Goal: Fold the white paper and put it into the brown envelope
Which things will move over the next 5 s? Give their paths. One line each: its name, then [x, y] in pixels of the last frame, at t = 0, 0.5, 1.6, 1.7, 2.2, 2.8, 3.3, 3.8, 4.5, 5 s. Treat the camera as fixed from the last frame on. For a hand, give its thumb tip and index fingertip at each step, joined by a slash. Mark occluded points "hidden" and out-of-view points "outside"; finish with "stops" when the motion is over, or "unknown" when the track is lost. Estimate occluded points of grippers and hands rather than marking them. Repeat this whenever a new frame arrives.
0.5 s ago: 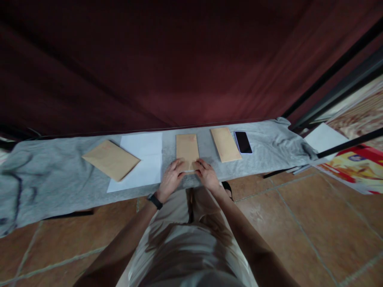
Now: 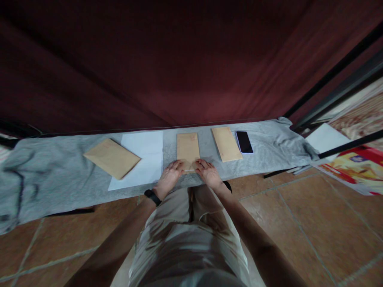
left hand: [183, 171]/[185, 165] [184, 170]/[184, 168] [196, 145]/[198, 137] [196, 147]/[199, 139] [194, 161]/[198, 153] [185, 177]/[189, 169] stops
right hand: [197, 171]/[193, 164] [196, 169]/[192, 163] [191, 174]/[189, 163] [190, 174]/[189, 163] [193, 176]/[188, 170] [198, 176]/[192, 170] [188, 178]/[187, 167] [194, 154]/[191, 147] [190, 142]/[193, 135] [178, 147]/[180, 138]

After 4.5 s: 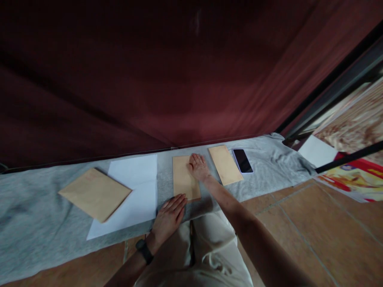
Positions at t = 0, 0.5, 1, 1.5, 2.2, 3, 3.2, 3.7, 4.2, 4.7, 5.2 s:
left hand: [183, 210]/[189, 201] [183, 210]/[188, 200] [183, 210]/[189, 201] [183, 210]/[189, 200] [186, 185]/[189, 175] [192, 180]/[196, 171] [188, 196]/[193, 184] [181, 204]/[186, 200] [180, 201]/[183, 202] [185, 211]/[188, 199] [183, 216]/[189, 198]
right hand: [188, 165]/[190, 157] [174, 171]/[176, 161] [177, 187]/[175, 175] [181, 172]/[182, 161] [191, 209]/[185, 195] [194, 209]/[186, 201] [197, 207]/[189, 199] [198, 199]/[195, 199] [198, 197]/[198, 196] [200, 197]/[198, 192] [183, 216]/[185, 199]

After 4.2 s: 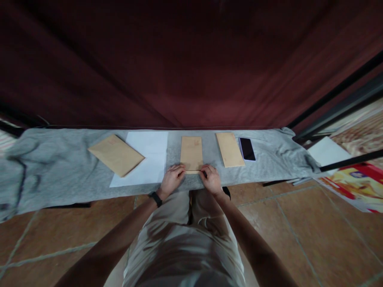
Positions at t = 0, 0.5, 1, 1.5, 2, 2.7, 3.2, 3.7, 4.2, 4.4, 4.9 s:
left hand: [185, 172]/[186, 174] [188, 180]/[192, 172] [186, 185]/[192, 172] [189, 186]/[190, 172] [189, 185]/[192, 172] [185, 181]/[186, 173] [184, 170]/[179, 160] [187, 163]/[186, 157] [176, 157]/[169, 160] [176, 155]/[170, 155] [179, 156]/[177, 150]
right hand: [200, 172]/[200, 172] [202, 172]/[200, 168] [185, 184]/[189, 171] [193, 184]/[197, 172] [189, 182]/[191, 171] [195, 183]/[198, 171] [195, 182]/[197, 171] [207, 166]/[203, 158] [207, 168]/[206, 167] [205, 168]/[204, 168] [203, 175]/[195, 165]

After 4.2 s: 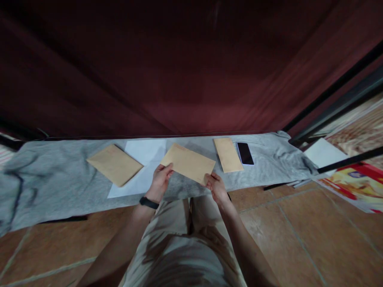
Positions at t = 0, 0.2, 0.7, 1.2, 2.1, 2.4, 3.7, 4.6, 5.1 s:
brown envelope: [189, 163] [189, 165] [193, 163] [193, 165] [192, 163] [192, 162] [195, 156] [192, 161] [192, 162]
left hand: [174, 165]/[168, 167] [175, 162]/[169, 163] [177, 163]/[175, 158] [195, 161]/[195, 152] [198, 176]/[204, 169] [194, 185]/[199, 175] [197, 176]/[194, 173] [190, 156]/[191, 148] [198, 157]/[200, 150]
right hand: [206, 175]/[205, 173] [204, 175]/[203, 174] [202, 181]/[194, 172] [193, 187]/[191, 176] [200, 181]/[203, 169] [200, 182]/[200, 173] [203, 174]/[202, 175] [200, 188]/[194, 179] [199, 187]/[195, 179]

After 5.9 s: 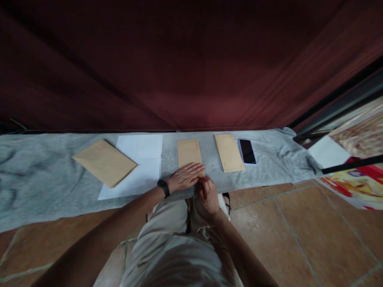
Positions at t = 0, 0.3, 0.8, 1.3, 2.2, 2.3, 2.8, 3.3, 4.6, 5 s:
left hand: [198, 179]/[205, 171] [198, 189]/[205, 177] [198, 197]/[199, 185] [199, 197]/[203, 181] [199, 196]/[202, 181] [199, 196]/[201, 182] [196, 199]/[197, 186] [190, 201]/[194, 185] [196, 195]/[195, 179] [190, 198]/[189, 181]
right hand: [201, 189]/[197, 181] [202, 186]/[197, 180] [189, 176]/[183, 170] [188, 157]/[183, 150] [182, 167]/[177, 159] [184, 169]/[177, 162] [192, 182]/[186, 174] [198, 193]/[195, 179] [196, 191]/[194, 179] [205, 187]/[202, 176]

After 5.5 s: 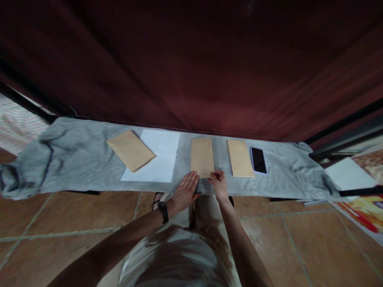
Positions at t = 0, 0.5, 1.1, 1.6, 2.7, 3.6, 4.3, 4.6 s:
brown envelope: [202, 157] [200, 148] [198, 158] stops
left hand: [199, 194]/[200, 177] [205, 170]/[206, 164] [190, 173]/[188, 164] [205, 195]/[203, 178] [195, 197]/[193, 179] [193, 193]/[193, 179] [198, 183]/[199, 171] [208, 169]/[209, 159]
right hand: [211, 172]/[213, 172] [207, 175]/[205, 165] [202, 183]/[202, 174] [203, 190]/[202, 177] [198, 189]/[198, 178] [208, 189]/[209, 178] [200, 188]/[200, 177] [200, 187]/[200, 177]

